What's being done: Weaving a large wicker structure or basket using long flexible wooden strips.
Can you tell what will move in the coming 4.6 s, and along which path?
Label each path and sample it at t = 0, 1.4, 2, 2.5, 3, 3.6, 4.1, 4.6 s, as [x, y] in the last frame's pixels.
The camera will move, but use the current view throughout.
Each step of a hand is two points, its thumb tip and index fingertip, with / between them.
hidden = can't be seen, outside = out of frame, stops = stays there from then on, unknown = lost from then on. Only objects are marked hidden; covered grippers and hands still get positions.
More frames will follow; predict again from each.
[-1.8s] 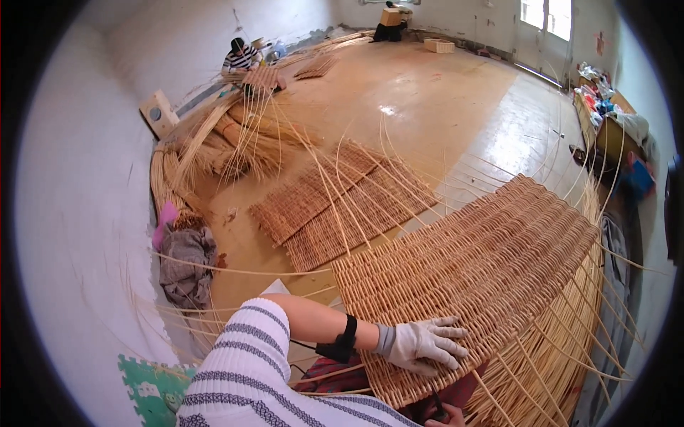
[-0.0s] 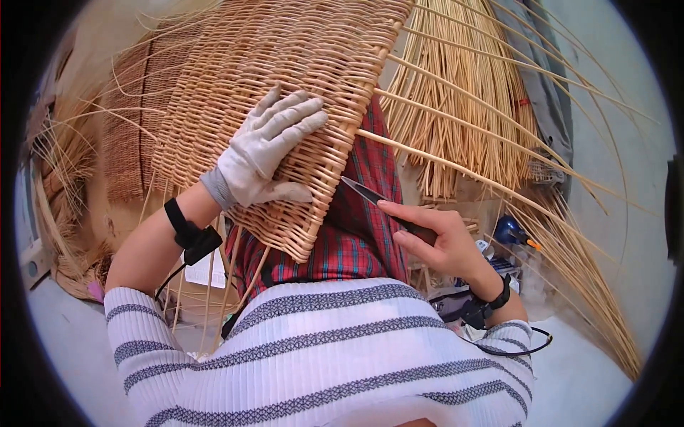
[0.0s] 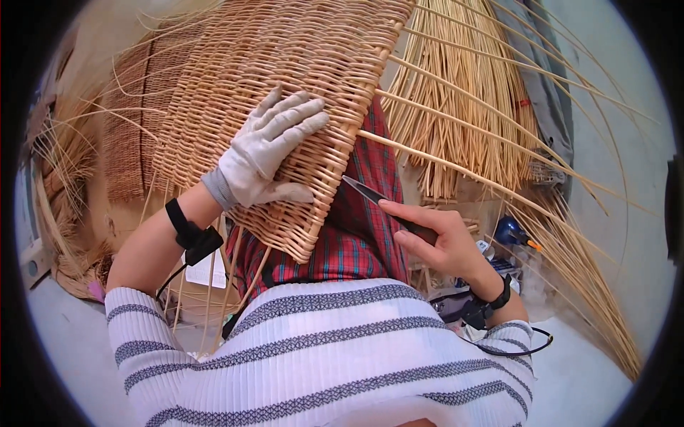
large woven wicker panel: [275, 96] [291, 93] [286, 74] [292, 70] [305, 43] [306, 8] [264, 29] [263, 29]
metal awl with wooden handle: [393, 209] [377, 211] [364, 194] [362, 199] [374, 201] [390, 182] [400, 151] [398, 151]
left hand: [313, 202]/[325, 114] [306, 218]/[325, 155] [306, 207]/[320, 136] [307, 197]/[323, 138] [298, 265]/[331, 188] [309, 234]/[328, 192] [327, 219]/[339, 177] [324, 220]/[336, 180]
right hand: [401, 239]/[385, 206] [389, 230]/[369, 210] [369, 215]/[345, 185] [373, 236]/[339, 186] [388, 237]/[355, 188] [401, 211]/[374, 167] [386, 153]/[395, 148] [386, 152]/[392, 145]

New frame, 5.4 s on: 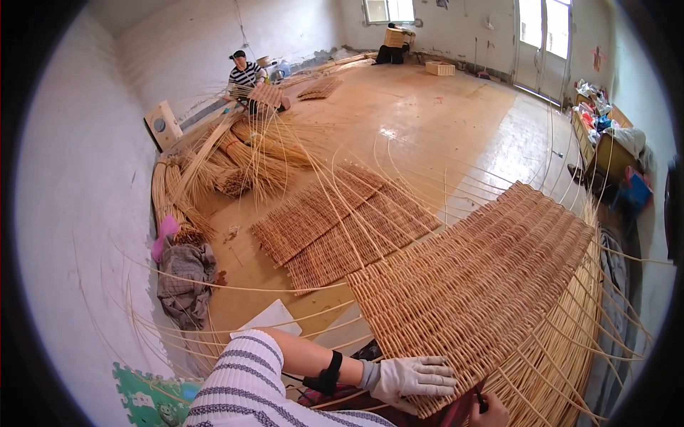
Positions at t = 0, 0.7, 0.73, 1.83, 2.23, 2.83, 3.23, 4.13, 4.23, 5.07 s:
large woven wicker panel: [478, 286] [476, 290] [475, 287] [475, 285] [478, 300] [465, 312] [461, 311] [474, 286] stops
metal awl with wooden handle: [481, 400] [484, 405] [484, 407] [427, 413] [450, 408] [463, 404] [463, 401] [478, 405] stops
long pale willow rod: hidden hidden hidden hidden hidden outside [548, 401] [523, 410] [524, 411] [518, 426]
left hand: [415, 414]/[453, 389] [413, 419]/[464, 383] [412, 420]/[464, 383] [362, 412]/[413, 379] [377, 409]/[423, 379] [388, 404]/[430, 378] [390, 406]/[431, 380] [417, 395]/[443, 376] [418, 395]/[444, 376] [425, 394]/[462, 366]
right hand: [475, 397]/[480, 395] [479, 399]/[483, 398] [480, 399]/[484, 399] [427, 393]/[432, 384] [474, 402]/[468, 403] [471, 426]/[485, 420] [486, 396]/[491, 398] [504, 391]/[503, 397] [506, 390]/[503, 397] [489, 398]/[482, 395]

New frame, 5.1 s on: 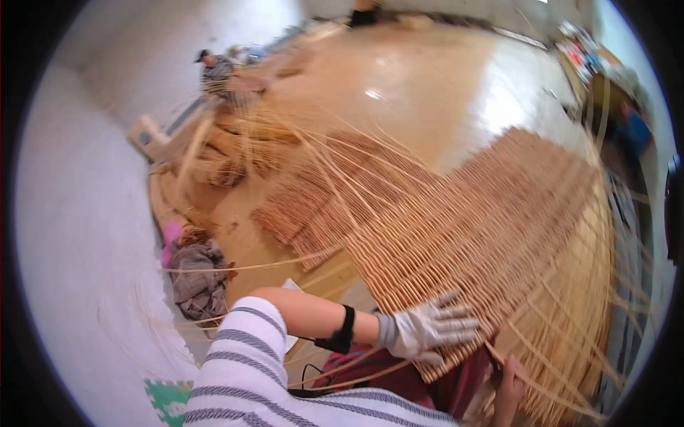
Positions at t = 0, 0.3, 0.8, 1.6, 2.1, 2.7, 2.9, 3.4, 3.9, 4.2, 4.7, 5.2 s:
large woven wicker panel: [476, 240] [480, 258] [481, 257] [481, 259] [484, 272] [481, 276] [480, 276] [475, 273] [466, 281] [466, 279] [502, 239] [494, 243]
metal awl with wooden handle: [497, 368] [501, 364] [502, 364] [504, 406] [493, 393] [481, 392] [480, 393] [481, 391] [475, 390] [472, 386] [474, 387] [490, 378]
long pale willow rod: [540, 390] [552, 401] [547, 398] [546, 405] [542, 399] [543, 398] [543, 398] [539, 397] [521, 410] [520, 414] [539, 412] [556, 399]
left hand: [439, 362]/[474, 328] [437, 362]/[476, 332] [440, 362]/[476, 330] [439, 358]/[472, 327] [444, 353]/[474, 311] [443, 356]/[474, 312] [439, 363]/[475, 318] [434, 373]/[478, 327] [418, 375]/[465, 338] [418, 373]/[464, 340] [433, 374]/[474, 339] [436, 382]/[485, 352]
right hand: [508, 359]/[501, 356] [506, 357]/[492, 354] [496, 361]/[495, 351] [497, 406]/[500, 386] [494, 399]/[482, 394] [474, 412]/[479, 390] [474, 411]/[478, 389] [483, 406]/[482, 387] [476, 406]/[467, 391] [472, 399]/[466, 381] [472, 395]/[469, 373] [489, 382]/[498, 359]

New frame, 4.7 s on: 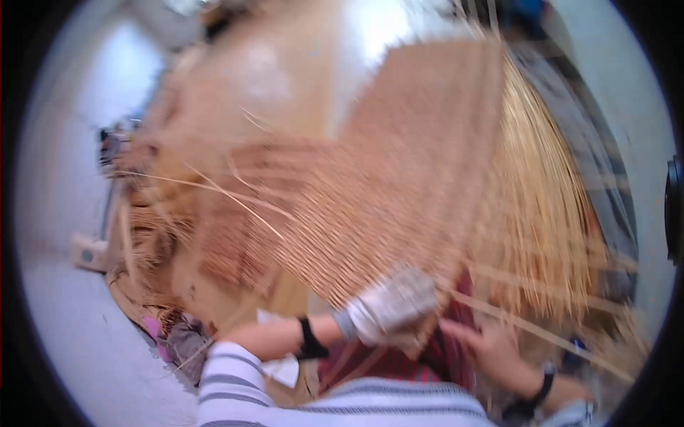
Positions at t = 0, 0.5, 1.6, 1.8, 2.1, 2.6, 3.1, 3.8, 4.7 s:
large woven wicker panel: [406, 181] [397, 191] [407, 182] [405, 178] [405, 186] [404, 190] [403, 194] [418, 191] [404, 174]
metal awl with wooden handle: [460, 336] [473, 318] [469, 323] [469, 320] [468, 321] [471, 321] [472, 321] [448, 331] [433, 353]
long pale willow rod: [545, 333] [557, 314] [560, 322] [564, 324] [557, 313] [557, 311] [558, 309] [555, 324] [546, 317]
left hand: [409, 344]/[429, 294] [418, 349]/[448, 301] [416, 345]/[429, 298] stops
right hand: [464, 343]/[445, 327] [476, 321]/[470, 298] [465, 348]/[470, 336] [463, 344]/[464, 336] [466, 346]/[459, 339] [469, 344]/[457, 337] [470, 346]/[456, 336] [486, 278]/[477, 277] [454, 259]/[455, 257]

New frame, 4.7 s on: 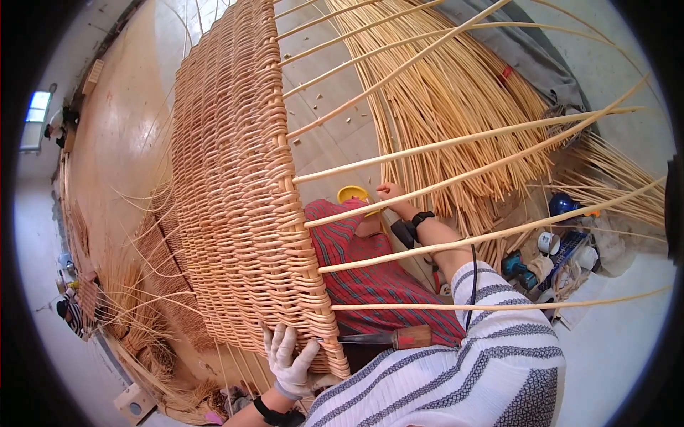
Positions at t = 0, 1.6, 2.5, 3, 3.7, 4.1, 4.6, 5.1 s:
large woven wicker panel: [237, 187] [216, 240] [214, 253] [233, 264] [245, 260] [241, 256] [245, 270] [248, 261]
metal awl with wooden handle: [387, 338] [394, 315] [397, 321] [394, 327] [399, 316] [392, 309] [420, 285] [456, 312]
long pale willow rod: [502, 233] [523, 249] [505, 263] [515, 269] [505, 263] [495, 258] [485, 273] [491, 235]
long pale willow rod: [376, 117] [545, 147] [525, 311] [512, 325] [512, 332] [502, 282] [484, 302] [472, 294]
left hand: [344, 379]/[316, 341] [347, 350]/[322, 320] [349, 353]/[309, 318] [350, 360]/[303, 308] [349, 358]/[315, 310] [351, 354]/[316, 313] [351, 345]/[294, 297] [351, 341]/[312, 290]
right hand: [373, 194]/[375, 190] [502, 212]/[490, 226] [370, 337]/[374, 330] [403, 322]/[384, 320] [394, 318]/[374, 305] [391, 320]/[379, 307] [434, 303]/[433, 297] [444, 264]/[423, 270]

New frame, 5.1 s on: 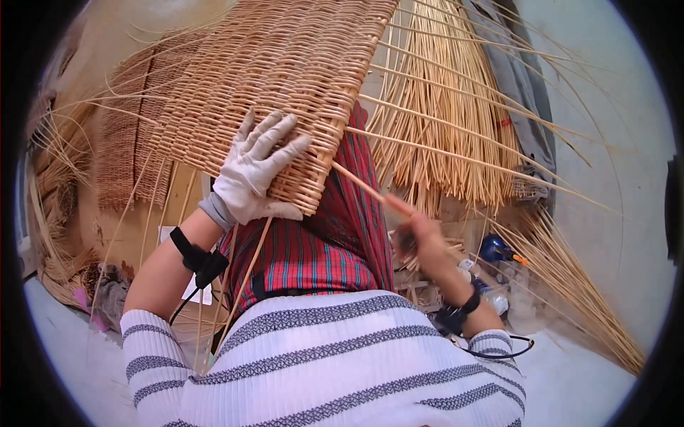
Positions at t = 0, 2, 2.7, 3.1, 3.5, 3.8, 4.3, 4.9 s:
large woven wicker panel: [273, 77] [270, 91] [265, 93] [271, 87] [281, 73] [288, 63] [287, 52] [301, 45]
metal awl with wooden handle: [406, 241] [361, 224] [357, 216] [351, 222] [350, 230] [333, 248] [329, 259] [331, 240]
long pale willow rod: [481, 163] [459, 157] [455, 164] [453, 168] [477, 168] [461, 192] [451, 234] [495, 186]
long pale willow rod: [427, 230] [452, 200] [448, 204] [435, 209] [451, 217] [454, 244] [455, 263] [472, 236]
left hand: [301, 219]/[307, 138] [306, 216]/[308, 139] [304, 219]/[304, 141] [294, 223]/[301, 144] [293, 222]/[294, 140] [281, 234]/[279, 146] [274, 246]/[270, 158] [280, 233]/[276, 144]
right hand: [420, 187]/[392, 191] [377, 244]/[355, 217] [358, 230]/[335, 205] [362, 248]/[325, 208] [371, 235]/[329, 214] [383, 178]/[383, 177] [358, 143]/[363, 138] [377, 176]/[371, 177]

